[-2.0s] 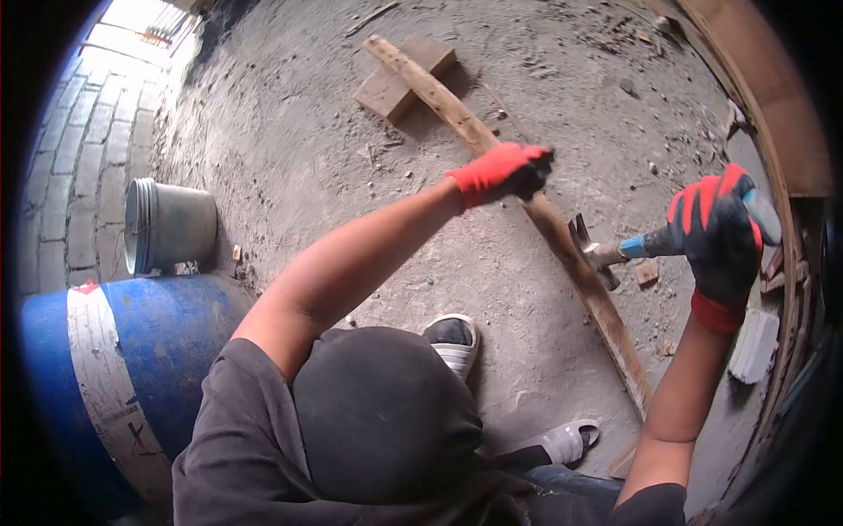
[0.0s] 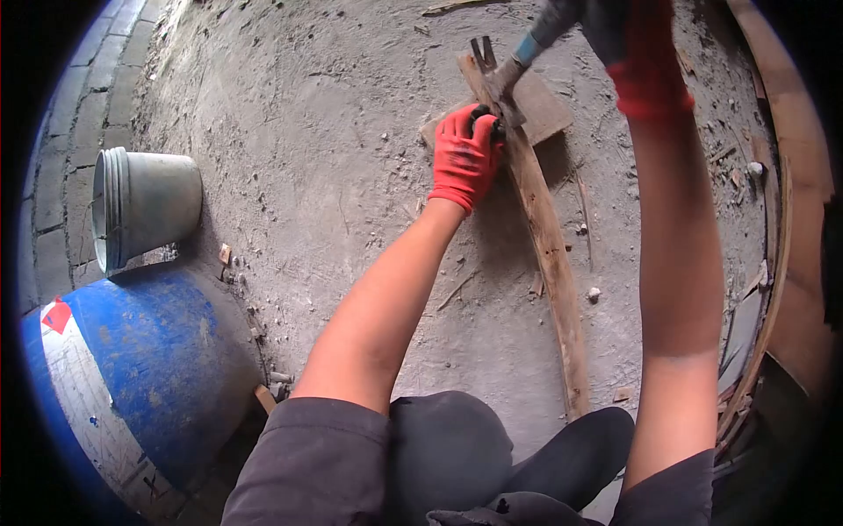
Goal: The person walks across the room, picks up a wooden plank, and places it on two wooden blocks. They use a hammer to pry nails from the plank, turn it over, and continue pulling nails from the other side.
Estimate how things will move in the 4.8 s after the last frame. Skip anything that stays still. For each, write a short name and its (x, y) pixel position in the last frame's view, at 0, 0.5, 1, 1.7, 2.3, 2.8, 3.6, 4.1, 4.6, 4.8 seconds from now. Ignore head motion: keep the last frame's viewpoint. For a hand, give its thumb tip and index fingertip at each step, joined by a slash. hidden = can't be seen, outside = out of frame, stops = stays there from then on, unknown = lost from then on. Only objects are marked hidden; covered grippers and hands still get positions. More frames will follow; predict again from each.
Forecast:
claw hammer with blue handle: (535, 42) hidden hidden (659, 288) (669, 494) outside (626, 508) outside outside outside
long narrow wooden plank: (553, 263) hidden hidden (557, 290) (529, 346) (529, 346) (529, 346) (529, 346) (531, 396) (532, 401)

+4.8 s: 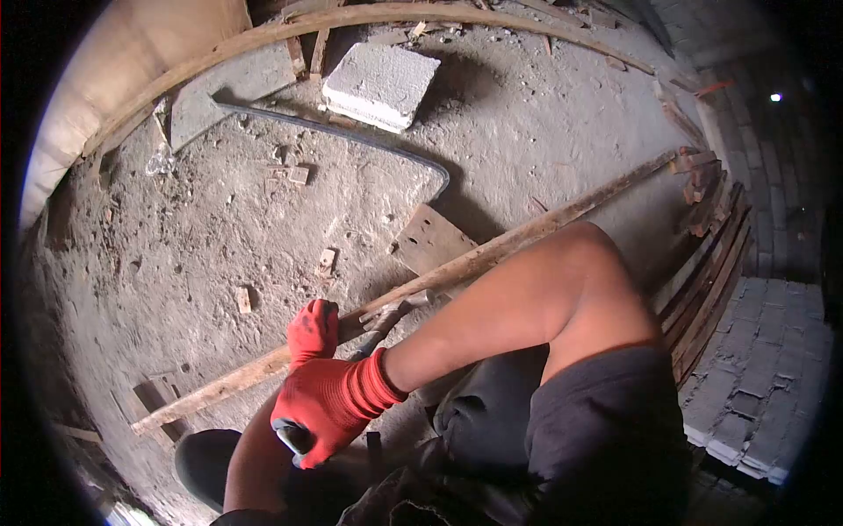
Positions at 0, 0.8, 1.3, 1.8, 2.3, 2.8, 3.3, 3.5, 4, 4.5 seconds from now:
claw hammer with blue handle: (366, 345) (359, 376) (363, 333) (376, 324) (489, 277) (513, 308) (503, 319) (509, 323) (540, 340) (522, 340)
long narrow wooden plank: (411, 288) (393, 295) (413, 314) (399, 312) (391, 297) (336, 319) stops
left hand: (333, 307)/(326, 307) (334, 306)/(325, 310) (332, 305)/(324, 301) (331, 305)/(321, 303) (330, 304)/(319, 305) (391, 276)/(398, 264) (430, 297)/(428, 294) (433, 300)/(433, 290) (431, 317)/(436, 292) (443, 310)/(452, 299)
right hand: (313, 462)/(308, 437) (308, 480)/(312, 449) (300, 460)/(300, 424) (428, 447)/(387, 419) (635, 244)/(611, 264) (649, 317)/(638, 313) (645, 320)/(630, 320) (646, 320)/(628, 321) (673, 340)/(651, 343) (537, 444)/(523, 434)

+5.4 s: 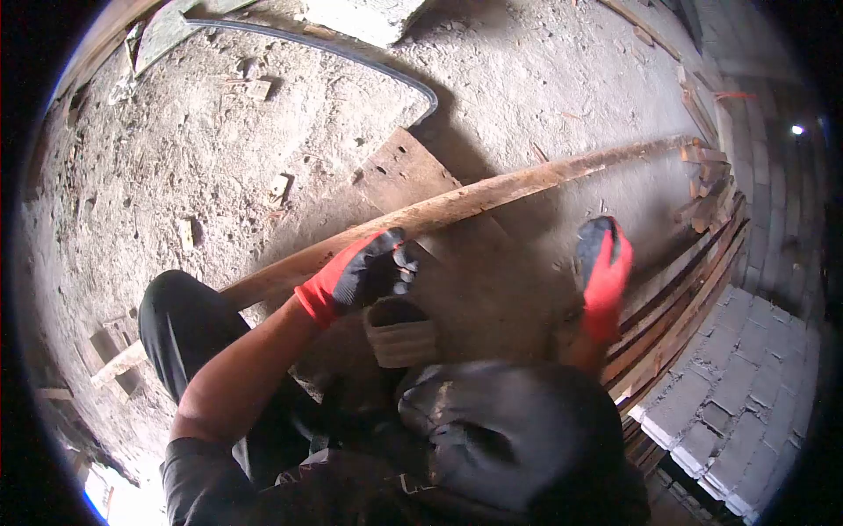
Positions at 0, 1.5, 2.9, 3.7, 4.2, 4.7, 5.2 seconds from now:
claw hammer with blue handle: (590, 243) (499, 283) (569, 240) (331, 224) (469, 199) (502, 198) (693, 245)
long narrow wooden plank: (345, 245) (365, 242) (300, 244) (335, 228) (342, 229) (322, 242) (331, 230)
left hand: (385, 229)/(399, 247) (318, 160)/(329, 160) (261, 153)/(269, 167) (333, 195)/(311, 206) (342, 204)/(319, 206) (334, 208)/(317, 205) (336, 204)/(320, 213)
right hand: (598, 230)/(603, 220) (447, 237)/(457, 198) (490, 432)/(463, 410) (362, 236)/(371, 217) (323, 333)/(323, 263) (418, 348)/(381, 279) (613, 318)/(590, 280)

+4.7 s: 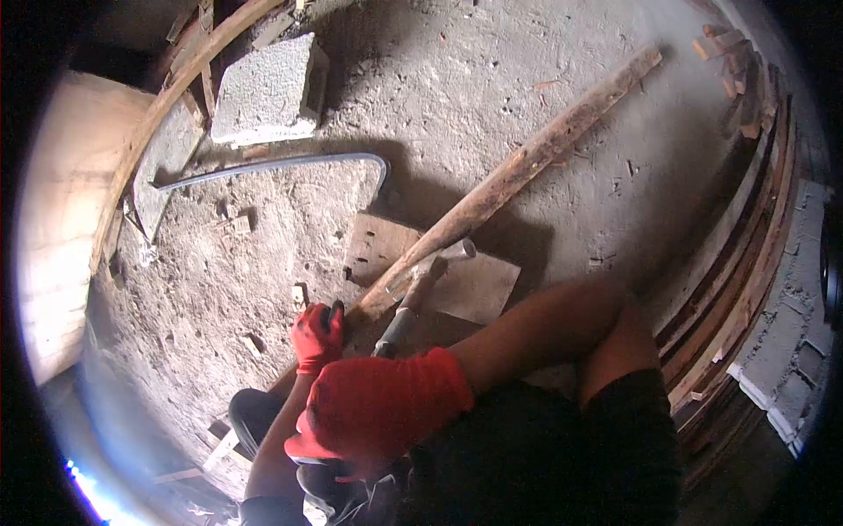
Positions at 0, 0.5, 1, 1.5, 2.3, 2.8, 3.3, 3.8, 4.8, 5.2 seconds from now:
claw hammer with blue handle: (391, 339) (444, 514) (583, 306) (368, 465) (392, 421) (531, 370) (570, 310) (570, 301) (581, 242) (578, 222)
long narrow wooden plank: (356, 320) (362, 304) (362, 301) (359, 310) (359, 310) (359, 310) (359, 310) (374, 284) (316, 374) (362, 319)
left hand: (338, 307)/(326, 308) (336, 307)/(329, 316) (332, 305)/(319, 313) (383, 336)/(385, 311) (409, 343)/(415, 350) (375, 333)/(398, 348) (343, 271)/(333, 268) (396, 312)/(365, 287) (293, 324)/(282, 331) (364, 284)/(352, 282)
right hand: (340, 473)/(310, 435) (472, 481)/(423, 460) (740, 293)/(712, 292) outside/(500, 510) (424, 525)/(419, 514) (532, 340)/(546, 327) (536, 291)/(554, 273) (530, 293)/(541, 253) (589, 244)/(604, 221) (589, 210)/(592, 167)

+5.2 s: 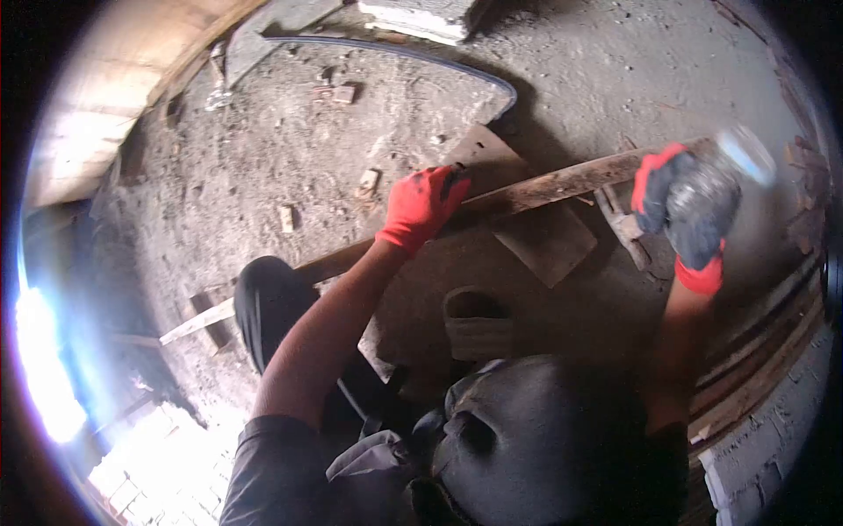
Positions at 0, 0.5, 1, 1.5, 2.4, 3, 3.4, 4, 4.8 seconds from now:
claw hammer with blue handle: (678, 204) (442, 193) (563, 194) (598, 197) (621, 170) (596, 173) (744, 184) (711, 239) (670, 275)
long narrow wooden plank: (441, 217) (361, 249) (524, 191) (483, 206) (411, 224) (392, 234) (425, 213) (483, 208) (481, 208)
left hand: (464, 181)/(448, 177) (467, 198)/(456, 180) (467, 189)/(456, 179) (466, 179)/(453, 179) (461, 183)/(445, 181) (461, 184)/(448, 184) (464, 183)/(450, 180) (465, 184)/(454, 175) (458, 187)/(447, 177)
right hand: (687, 200)/(692, 175) (474, 185)/(457, 192) (438, 268)/(438, 198) (566, 333)/(548, 272) (741, 233)/(697, 251) (712, 209)/(701, 194) (788, 134)/(794, 125) (700, 227)/(712, 235) (741, 228)/(751, 226)

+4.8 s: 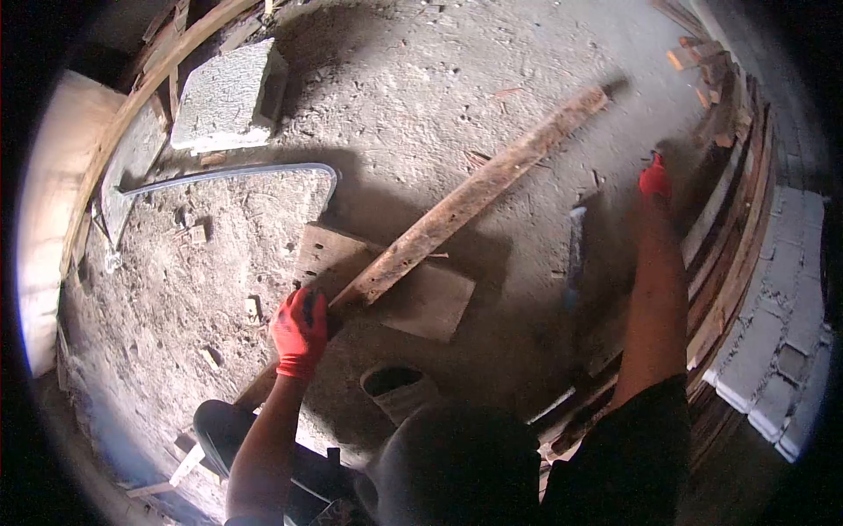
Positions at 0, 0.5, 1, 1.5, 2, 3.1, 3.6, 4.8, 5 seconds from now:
long narrow wooden plank: (345, 305) (345, 305) (338, 302) (349, 292) (343, 301) (318, 341) (336, 369) stops
left hand: (316, 297)/(303, 290) (319, 299)/(308, 289) (320, 296)/(309, 294) (325, 295)/(314, 292) (321, 297)/(312, 290) (296, 313)/(314, 298) (222, 270)/(254, 268) (91, 104)/(101, 85) (280, 137)/(273, 117)
right hand: (646, 167)/(656, 160) (642, 166)/(653, 155) (632, 201)/(641, 201) (630, 211)/(640, 215) (449, 301)/(472, 274) outside outside (495, 454)/(503, 450) (494, 455)/(502, 450)

